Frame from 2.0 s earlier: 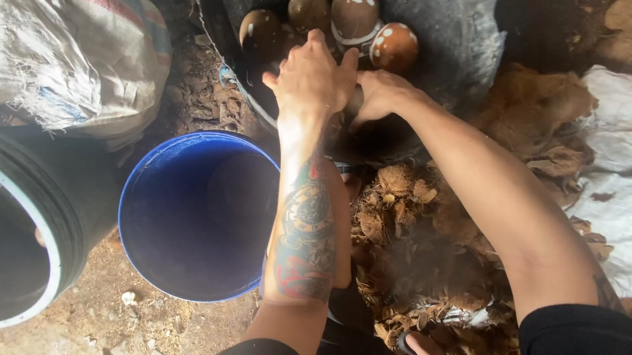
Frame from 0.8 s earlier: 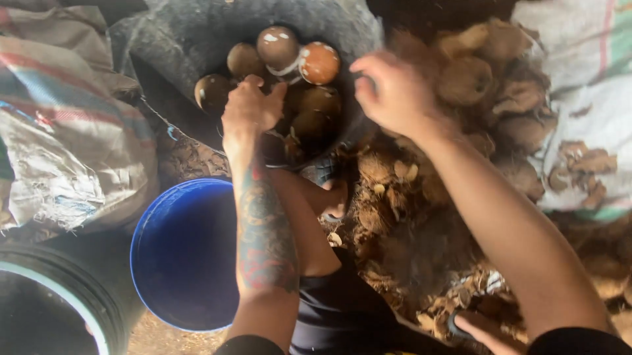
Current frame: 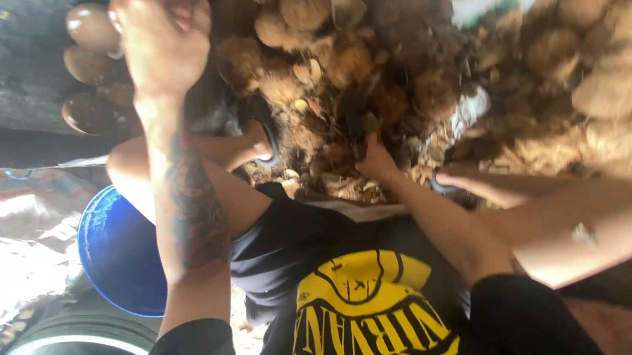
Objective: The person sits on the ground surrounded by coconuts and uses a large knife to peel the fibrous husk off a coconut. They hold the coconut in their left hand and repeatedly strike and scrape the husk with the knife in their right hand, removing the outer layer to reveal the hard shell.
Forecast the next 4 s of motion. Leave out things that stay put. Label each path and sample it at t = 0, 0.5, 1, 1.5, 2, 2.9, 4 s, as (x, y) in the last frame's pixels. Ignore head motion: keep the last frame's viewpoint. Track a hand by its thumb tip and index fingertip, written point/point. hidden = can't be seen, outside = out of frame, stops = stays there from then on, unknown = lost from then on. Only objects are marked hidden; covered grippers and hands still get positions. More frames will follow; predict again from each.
large curved knife with black handle: (352, 123) (456, 119) (590, 68) (583, 77) (574, 62) (555, 13) (427, 120)
fibrous brown coconut: (351, 64) (351, 64) (351, 64) (351, 64) (351, 64) (348, 58) (353, 122)
left hand: (198, 1)/(193, 21) (278, 39)/(283, 30) (381, 118)/(346, 93) (396, 178)/(394, 157) (325, 157)/(329, 147) (361, 59)/(318, 45) (348, 83)/(348, 75)
right hand: (357, 167)/(373, 133) (438, 115)/(438, 106) (574, 78)/(579, 58) (572, 69)/(578, 43) (558, 73)/(563, 60) (528, 77)/(537, 63) (387, 123)/(395, 134)

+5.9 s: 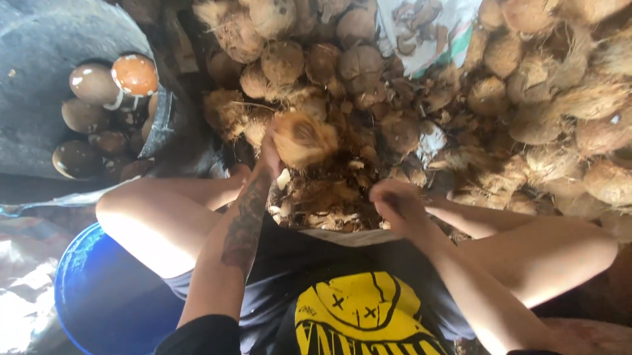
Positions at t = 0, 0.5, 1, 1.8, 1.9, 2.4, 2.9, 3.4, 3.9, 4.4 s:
large curved knife with black handle: (397, 204) (545, 244) (374, 163) (360, 151) (357, 146) (351, 146) (369, 128) stops
fibrous brown coconut: (304, 139) (305, 140) (307, 143) (295, 124) (297, 131) (320, 170) (326, 159) (341, 174) (356, 148) (368, 168)
left hand: (283, 124)/(295, 124) (277, 115)/(297, 120) (283, 112)/(300, 120) (255, 100)/(290, 101) (282, 121)/(304, 124) (292, 148)/(305, 150) (309, 131)/(327, 133) (331, 135)/(340, 146) (350, 116)/(370, 119) (375, 178)/(391, 132)
right hand: (384, 214)/(392, 209) (431, 234)/(412, 226) (386, 229)/(381, 231) (362, 198)/(371, 194) (362, 185)/(368, 179) (343, 184)/(356, 168) (368, 116)/(365, 114) (341, 139)/(350, 147) (421, 88)/(406, 120) (476, 72)/(442, 108)

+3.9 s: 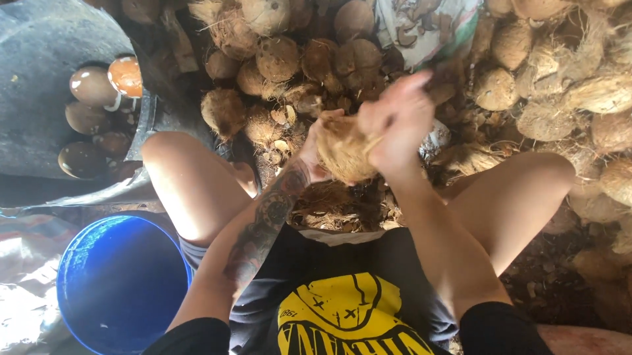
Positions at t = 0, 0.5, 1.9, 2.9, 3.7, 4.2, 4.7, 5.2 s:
fibrous brown coconut: (348, 148) (357, 167) (335, 152) (316, 139) (345, 162) (349, 147) (350, 142) (343, 150)
fan-shaped tuft of coconut husk: hidden (381, 136) (446, 141) (458, 154) (450, 163) (450, 163) hidden hidden
long strip of coconut husk: hidden hidden hidden hidden hidden hidden (331, 135) (414, 114)
left hand: (339, 115)/(363, 117) (362, 180)/(384, 131) (329, 156)/(324, 140) (305, 122)/(292, 119) (354, 137)/(347, 127) (345, 119)/(328, 125) (338, 122)/(362, 115) (340, 153)/(363, 131)
right hand: (406, 86)/(392, 120) (459, 69)/(421, 109) (469, 111)/(509, 94) (469, 160)/(478, 159) (334, 137)/(337, 155) (403, 93)/(377, 129) (449, 77)/(416, 115) (528, 105)/(499, 101)

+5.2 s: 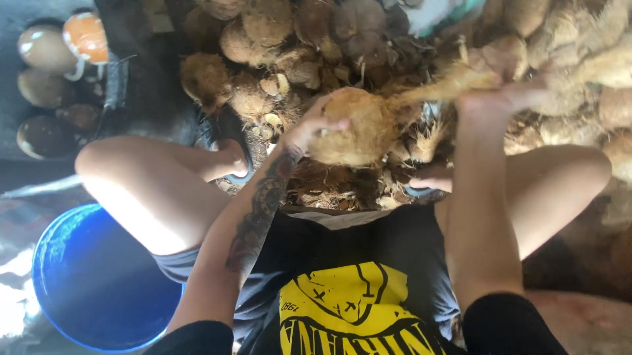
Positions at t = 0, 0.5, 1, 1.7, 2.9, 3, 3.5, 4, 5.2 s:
large curved knife with black handle: (400, 98) (400, 98) (400, 98) (341, 100) (377, 130) (485, 188) (412, 163) (362, 128) hidden
fibrous brown coconut: (351, 126) (326, 117) (302, 97) (302, 113) (310, 127) (310, 123) (299, 115) (305, 124) (361, 140)
long strip of coconut husk: (452, 85) (475, 120) (492, 137) stops
thick chunk of husk with a white spot: hidden hidden hidden hidden hidden hidden (323, 92) (332, 100) (390, 130)
left hand: (349, 130)/(373, 103) (321, 103)/(329, 89) (249, 65)/(295, 62) (268, 84)/(303, 90) (310, 101)/(302, 106) (312, 100)/(303, 105) (270, 90)/(298, 90) (276, 100)/(303, 94) (358, 178)/(369, 122)
right hand: (560, 70)/(528, 66) (542, 130)/(515, 124) (377, 119)/(374, 124) (351, 151)/(354, 156) (364, 189)/(368, 203) (370, 190)/(373, 200) (355, 165)/(355, 171) (348, 162)/(352, 153) (388, 113)/(378, 115)

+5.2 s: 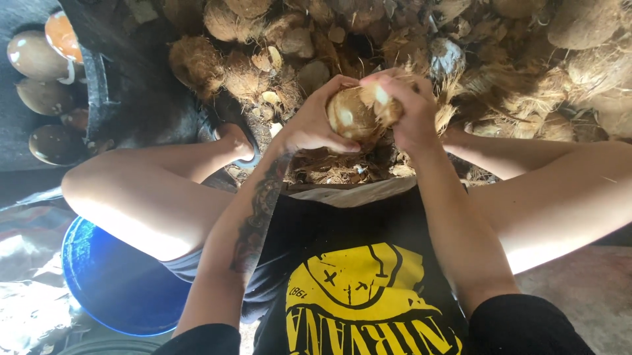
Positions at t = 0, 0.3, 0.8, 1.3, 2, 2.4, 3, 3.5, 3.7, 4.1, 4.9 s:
fibrous brown coconut: (355, 113) (362, 111) (345, 108) (357, 105) (345, 114) (353, 103) (341, 110) (348, 127) (343, 121) (342, 116) (324, 101)
thick chunk of husk with a white spot: (386, 98) (412, 82) (386, 71) (405, 72) (407, 60) (446, 52) (378, 68) (419, 38) (401, 39) (384, 64) (449, 87)
left hand: (357, 154)/(362, 92) (362, 146)/(369, 81) (346, 140)/(347, 77) (366, 132)/(351, 68) (348, 129)/(311, 42) (355, 123)/(361, 79) (351, 136)/(338, 89) (352, 159)/(347, 103) (351, 152)/(342, 95) (350, 144)/(340, 91) (305, 76)/(332, 74)
right hand: (382, 79)/(371, 83) (413, 57)/(400, 60) (353, 115)/(365, 83) (376, 74)/(383, 67) (386, 63)/(360, 87) (440, 46)/(417, 71) (369, 82)/(369, 70) (427, 68)/(423, 52) (372, 68)/(373, 78) (389, 91)/(390, 77) (346, 70)/(352, 61)

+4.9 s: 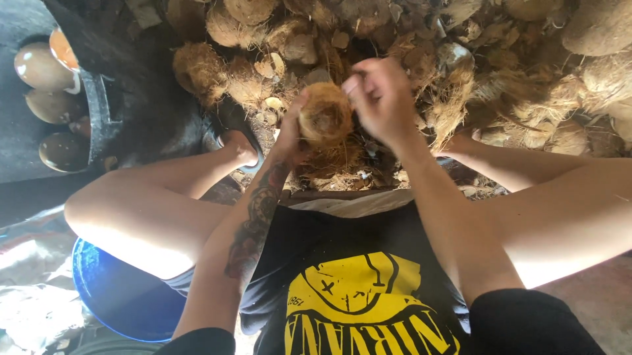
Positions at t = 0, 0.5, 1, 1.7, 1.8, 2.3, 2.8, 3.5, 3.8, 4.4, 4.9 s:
fibrous brown coconut: (325, 114) (330, 118) (323, 119) (331, 133) (330, 133) (325, 125) (318, 131) (325, 127) (326, 132) (320, 136) (325, 140)
left hand: (305, 90)/(334, 85) (315, 99)/(330, 91) (313, 98)/(327, 89) (335, 139)/(334, 98) (332, 139)/(330, 97) (328, 128)/(318, 95) (298, 97)/(328, 96) (305, 97)/(332, 93) (308, 102)/(333, 101) (309, 102)/(325, 111) (306, 109)/(334, 113)
right hand: (347, 84)/(354, 73) (403, 72)/(408, 79) (346, 95)/(354, 103) (344, 105)/(345, 104) (360, 93)/(363, 98) (338, 99)/(346, 103) (359, 104)/(355, 106) (357, 90)/(362, 104) (400, 71)/(403, 83) (346, 116)/(344, 117) (349, 111)/(352, 112)

